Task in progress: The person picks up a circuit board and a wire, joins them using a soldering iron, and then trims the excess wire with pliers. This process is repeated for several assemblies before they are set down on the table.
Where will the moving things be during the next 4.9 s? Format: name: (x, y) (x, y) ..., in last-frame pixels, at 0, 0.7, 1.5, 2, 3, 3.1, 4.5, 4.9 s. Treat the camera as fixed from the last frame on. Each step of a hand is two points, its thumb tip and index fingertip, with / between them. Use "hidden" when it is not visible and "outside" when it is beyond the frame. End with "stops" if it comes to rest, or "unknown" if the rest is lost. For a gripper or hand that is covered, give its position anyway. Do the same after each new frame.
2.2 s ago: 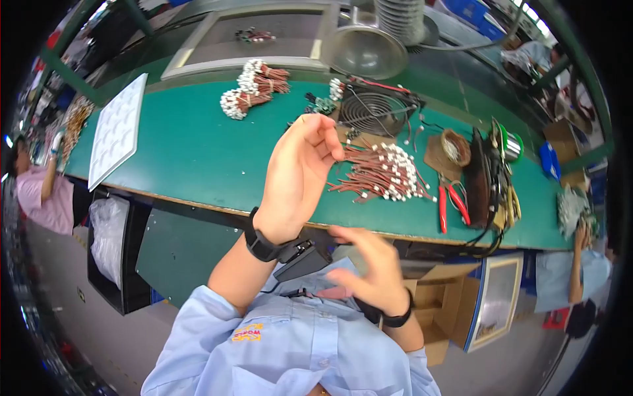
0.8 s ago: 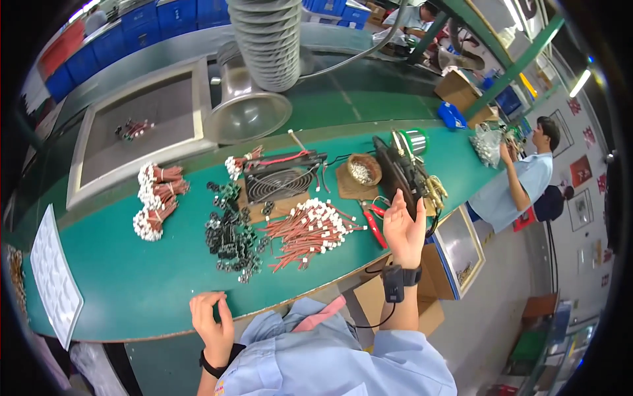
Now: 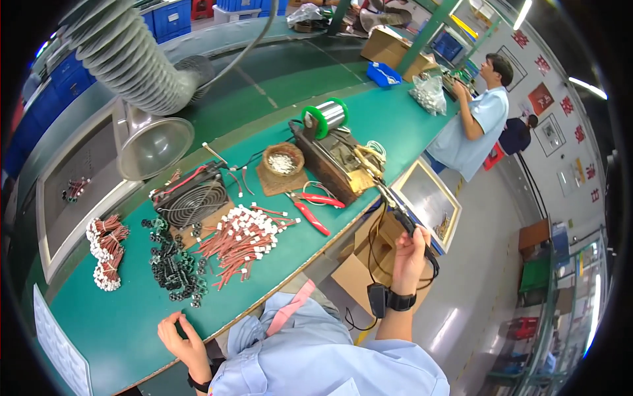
black soldering iron with solder feed tube: (404, 218) (402, 232) (406, 236) (428, 225) (418, 177) (414, 182) (391, 231) (390, 224)
left hand: (181, 320)/(180, 318) (181, 317)/(179, 314) (181, 319)/(179, 315) (186, 324)/(185, 321) (361, 192)/(359, 185) (362, 190)/(359, 181) (222, 307)/(224, 307) (220, 309)/(222, 310)
right hand: (421, 231)/(417, 220) (401, 243)/(406, 232) (417, 250)/(412, 243) (430, 240)/(429, 229) (391, 200)/(409, 191) (388, 204)/(405, 194) (405, 243)/(398, 245) (409, 240)/(400, 240)

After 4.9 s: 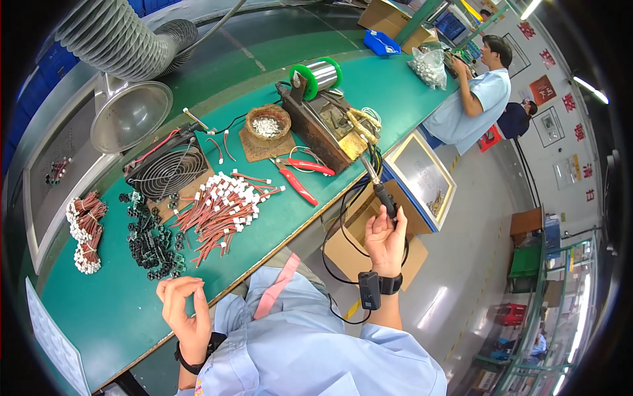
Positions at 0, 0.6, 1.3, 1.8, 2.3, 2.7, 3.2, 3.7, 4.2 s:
black soldering iron with solder feed tube: (383, 195) (374, 223) (312, 165) (257, 229) (247, 210) (273, 250) (281, 253) stops
metal tweezers: hidden hidden hidden hidden hidden hidden (324, 183) (308, 202) (302, 196)
left hand: (196, 289)/(198, 290) (194, 297)/(195, 297) (202, 302)/(201, 297) (289, 276)/(291, 258) (272, 243)/(270, 218) (291, 283)/(291, 263) (290, 284)/(292, 267) (293, 282)/(290, 274) (292, 285)/(290, 273)
right hand: (403, 213)/(393, 212) (407, 241)/(399, 221) (313, 192)/(319, 167) (271, 267)/(279, 233) (335, 322)/(323, 323) (337, 140)/(331, 130) (347, 194)/(337, 178) (326, 207)/(328, 201) (320, 203)/(315, 190)

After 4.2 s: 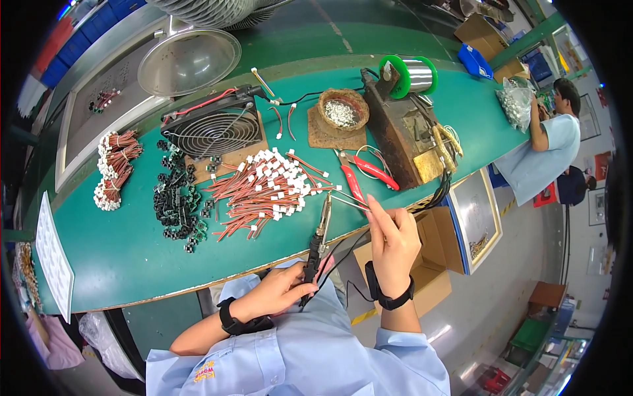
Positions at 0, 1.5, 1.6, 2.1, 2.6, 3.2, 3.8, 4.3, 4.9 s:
black soldering iron with solder feed tube: (315, 252) (278, 248) (273, 253) (252, 205) (308, 233) (332, 222) (351, 214) (330, 217) (323, 186)
small green and black circuit board: hidden hidden hidden hidden hidden hidden hidden (171, 233) (175, 253)
left hand: (312, 288)/(314, 274) (288, 295)/(297, 274) (290, 295)/(297, 281) (279, 240)/(279, 212) (319, 287)/(325, 283) outside (173, 295)/(172, 286) (173, 244)/(168, 230) (178, 265)/(169, 251)
right hand: (373, 215)/(373, 200) (415, 145)/(416, 136) (405, 136)/(405, 134) (294, 308)/(280, 288) (341, 255)/(347, 222) (346, 231)/(372, 197) (344, 237)/(360, 213) (315, 247)/(326, 228) (296, 206)/(299, 198)

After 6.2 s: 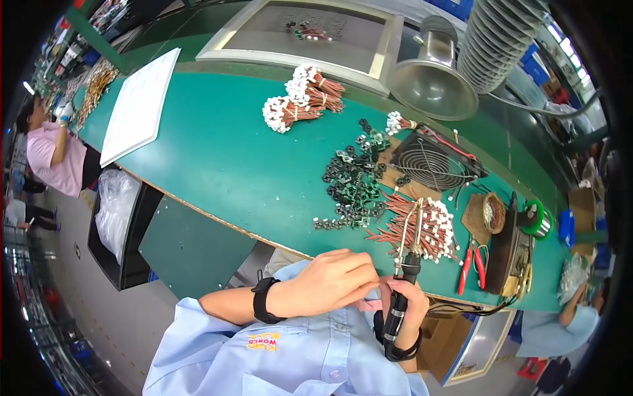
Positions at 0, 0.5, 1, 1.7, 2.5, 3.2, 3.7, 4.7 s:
black soldering iron with solder feed tube: (409, 266) (410, 264) (427, 269) hidden hidden hidden (451, 250) (434, 251)
small green and black circuit board: (325, 224) (325, 224) (325, 224) (325, 224) hidden hidden (392, 262) (374, 277)
left hand: (366, 287)/(369, 280) (360, 291)/(366, 282) (314, 249)/(315, 238) (289, 213)/(285, 207) (328, 223)/(323, 211) (396, 264)/(408, 253) (389, 263)/(400, 253) (370, 271)/(383, 262)
right hand: (378, 289)/(391, 282) (380, 285)/(395, 280) (393, 286)/(410, 282) (417, 283)/(431, 271) (437, 280)/(456, 269) (436, 275)/(448, 269) (406, 281)/(442, 271) (387, 285)/(421, 275)

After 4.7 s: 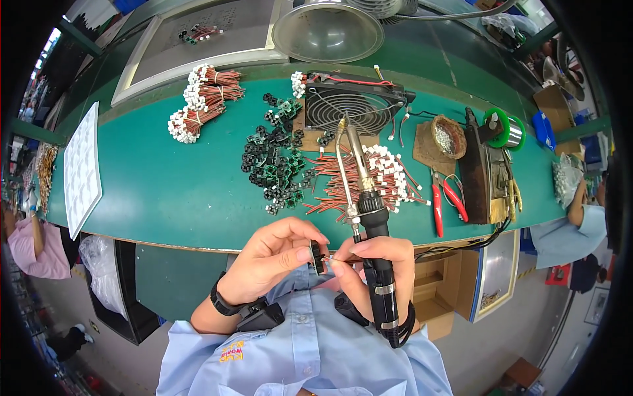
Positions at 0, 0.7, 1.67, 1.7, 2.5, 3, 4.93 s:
black soldering iron with solder feed tube: (372, 210) (367, 214) (361, 211) stops

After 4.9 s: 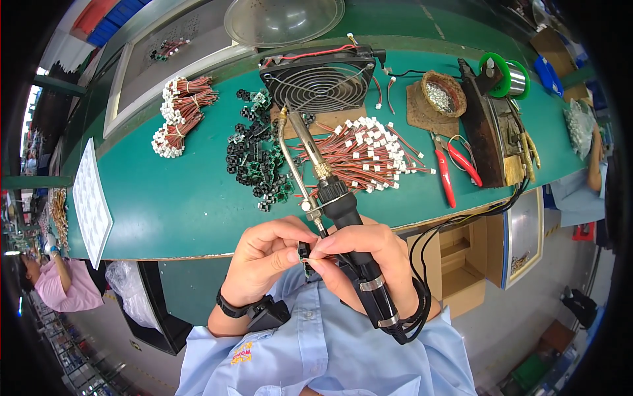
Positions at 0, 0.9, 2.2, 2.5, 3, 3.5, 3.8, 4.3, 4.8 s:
black soldering iron with solder feed tube: (337, 201) (338, 202) (337, 203) (334, 205) (331, 206) (346, 203) (423, 197) (455, 175) hidden
small green and black circuit board: (305, 257) (305, 258) (306, 258) (306, 259) (307, 262) (296, 259) (279, 237) (287, 205) (183, 223)
red and black wire with white connector: (329, 258) (330, 259) (330, 260) (330, 262) (331, 261) (319, 251) (323, 222) (315, 193) (183, 197)
left hand: (291, 257)/(308, 240) (293, 259)/(307, 242) (295, 259)/(307, 242) (295, 259)/(307, 242) (297, 263)/(308, 247) (288, 260)/(287, 246) (271, 233)/(267, 226) (283, 207)/(284, 200) (179, 223)/(179, 220)
right hand: (313, 263)/(328, 240) (312, 262)/(330, 240) (317, 262)/(324, 241) (315, 263)/(328, 244) (324, 263)/(326, 246) (328, 260)/(326, 240) (384, 233)/(412, 203) (459, 195)/(474, 185) (443, 181)/(459, 171)

